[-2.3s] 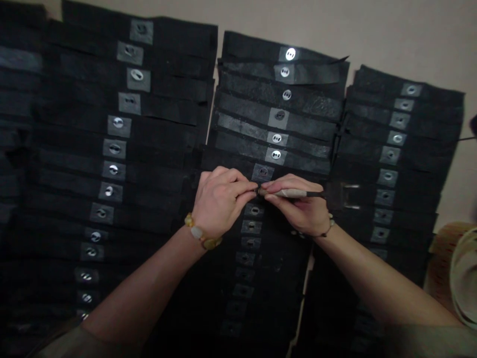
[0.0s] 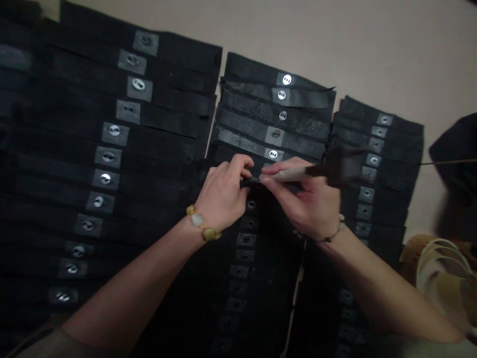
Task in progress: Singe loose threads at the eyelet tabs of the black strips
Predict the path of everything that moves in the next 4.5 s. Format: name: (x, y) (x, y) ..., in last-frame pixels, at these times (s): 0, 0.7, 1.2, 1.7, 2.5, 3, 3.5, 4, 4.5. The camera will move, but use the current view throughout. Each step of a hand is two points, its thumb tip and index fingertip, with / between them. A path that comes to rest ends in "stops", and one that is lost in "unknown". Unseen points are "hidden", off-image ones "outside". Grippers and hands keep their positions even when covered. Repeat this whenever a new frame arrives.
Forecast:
metal hand tool with taped handle and two-pronged head: (308, 172) (331, 168) (315, 169) (328, 170) (265, 161) (307, 168) (326, 143) (294, 134) (298, 130)
left hand: (242, 185)/(253, 166) (273, 171)/(273, 168) (272, 170)/(274, 168) (272, 169)/(274, 166) (256, 170)/(265, 154) (258, 160)/(264, 151) (276, 153)/(276, 152) (269, 152)/(273, 139) (266, 156)/(269, 138)
right hand: (260, 181)/(258, 181) (288, 172)/(288, 169) (284, 171)/(283, 170) (286, 169)/(287, 168) (267, 169)/(263, 171) (281, 165)/(278, 164) (289, 151)/(289, 150) (279, 146)/(278, 147) (282, 144)/(281, 142)

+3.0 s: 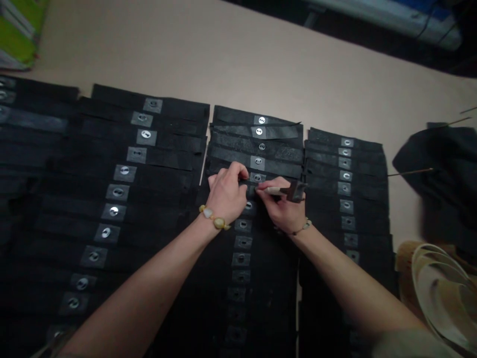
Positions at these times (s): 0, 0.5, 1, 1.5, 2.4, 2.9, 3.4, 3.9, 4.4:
metal hand tool with taped handle and two-pronged head: (282, 191) (295, 170) (270, 164) (272, 161) (297, 150) (285, 147) (250, 140) (284, 146) (300, 133)
left hand: (244, 187)/(248, 179) (259, 179)/(259, 178) (253, 179)/(254, 169) (251, 183)/(251, 168) (260, 164)/(261, 161) (258, 163)/(260, 154) (248, 165)/(252, 152) (249, 160)/(255, 147) (263, 149)/(264, 145)
right hand: (261, 190)/(260, 189) (267, 177)/(268, 176) (260, 174)/(259, 175) (261, 172)/(261, 171) (276, 154)/(276, 152) (267, 154)/(267, 153) (255, 152)/(251, 154) (268, 152)/(268, 151) (278, 139)/(278, 139)

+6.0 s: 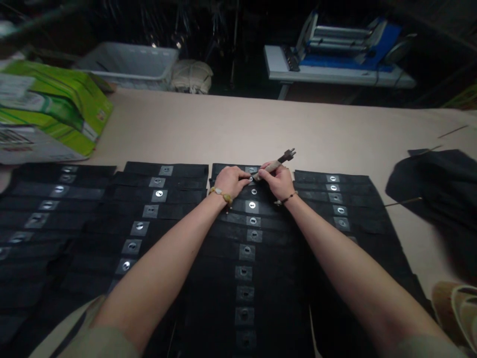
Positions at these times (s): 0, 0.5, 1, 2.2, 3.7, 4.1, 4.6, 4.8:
metal hand tool with taped handle and two-pronged head: (275, 165) (269, 166) (246, 161) (275, 158) (268, 155) (246, 148) (255, 127) (262, 154)
left hand: (249, 180)/(251, 177) (248, 180)/(250, 178) (241, 182)/(244, 171) (251, 171)/(251, 168) (252, 172)/(249, 166) (246, 177)/(243, 165) (242, 171)/(241, 166) (237, 170)/(237, 163)
right hand: (258, 170)/(260, 169) (254, 173)/(254, 171) (243, 170)/(241, 169) (259, 163)/(261, 162) (254, 162)/(254, 161) (243, 160)/(243, 160) (243, 145)/(242, 143) (253, 161)/(253, 160)

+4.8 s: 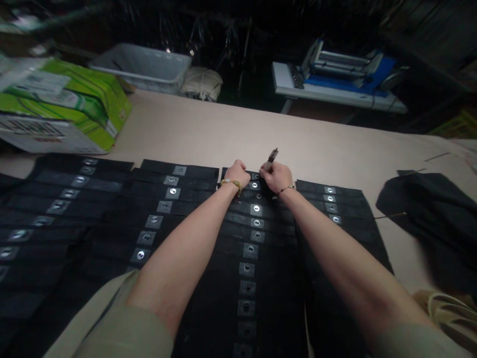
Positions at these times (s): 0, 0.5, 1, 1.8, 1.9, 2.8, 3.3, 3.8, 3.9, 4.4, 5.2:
metal hand tool with taped handle and two-pronged head: (270, 162) (280, 170) (213, 162) (198, 153) (198, 153) (182, 144) (171, 131) (191, 163) (192, 164) (186, 161) (178, 151)
left hand: (245, 174)/(245, 168) (217, 169)/(219, 164) (179, 167)/(182, 165) (180, 166)/(182, 165) (180, 166)/(182, 165) (174, 171)/(178, 160) (168, 166)/(175, 158) (169, 175)/(173, 173) (170, 176)/(174, 174) (170, 176)/(174, 169) (161, 175)/(168, 159)
right hand: (260, 167)/(260, 167) (263, 174)/(262, 173) (192, 165)/(201, 164) (183, 157)/(190, 158) (182, 157)/(191, 158) (174, 155)/(175, 155) (163, 146)/(166, 146) (175, 163)/(184, 164) (175, 165)/(184, 166) (171, 167)/(178, 167) (163, 161)/(168, 160)

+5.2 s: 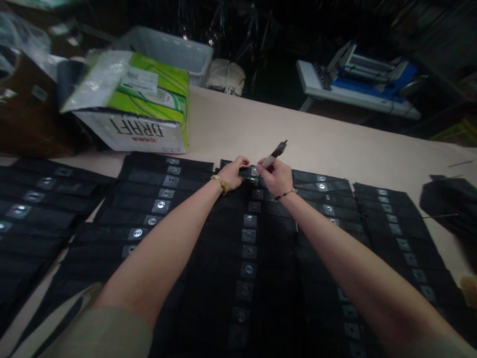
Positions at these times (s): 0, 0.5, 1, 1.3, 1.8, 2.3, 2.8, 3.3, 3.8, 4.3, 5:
metal hand tool with taped handle and two-pronged head: (271, 158) (289, 183) (287, 184) (286, 185) (286, 184) (281, 185) (255, 172) (266, 175) (297, 178) (280, 199) (263, 190)
left hand: (241, 179)/(250, 164) (258, 186)/(259, 184) (258, 193)/(258, 191) (258, 193)/(259, 190) (257, 193)/(258, 191) (256, 192)/(258, 191) (251, 193)/(252, 182) (245, 192)/(251, 179) (250, 191)/(255, 188) (254, 206)/(257, 204) (245, 203)/(249, 196)
right hand: (255, 168)/(255, 166) (274, 182)/(273, 181) (272, 185)/(271, 185) (272, 186)/(270, 185) (272, 186)/(271, 185) (267, 188)/(266, 187) (253, 183)/(255, 183) (258, 181)/(257, 180) (272, 183)/(271, 182) (264, 202)/(263, 200) (255, 198)/(254, 198)

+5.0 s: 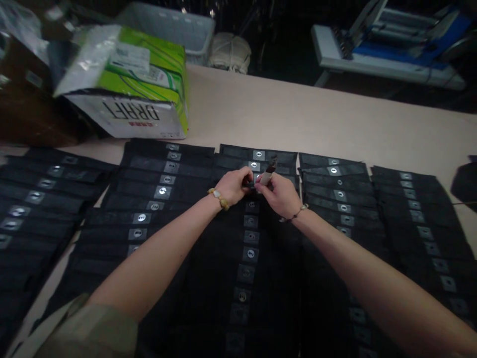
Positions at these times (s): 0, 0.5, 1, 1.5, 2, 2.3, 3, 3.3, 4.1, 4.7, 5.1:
metal hand tool with taped handle and two-pronged head: (266, 176) (283, 167) (282, 194) (280, 197) (259, 192) (240, 197) (288, 214) (280, 221) (253, 213) (290, 234) (283, 236)
left hand: (248, 190)/(252, 182) (246, 188)/(251, 181) (255, 199)/(257, 199) (250, 205)/(251, 203) (245, 207)/(246, 193) (243, 206)/(244, 193) (250, 222)/(252, 219) (249, 221)/(251, 220) (238, 220)/(241, 212) (249, 233)/(253, 232) (250, 237)/(252, 235)
right hand: (258, 184)/(257, 184) (257, 178)/(257, 177) (264, 196)/(266, 193) (261, 200)/(263, 198) (248, 199)/(247, 197) (245, 203)/(241, 201) (265, 215)/(267, 214) (258, 222)/(260, 220) (247, 219)/(246, 219) (264, 234)/(266, 232) (257, 237)/(257, 237)

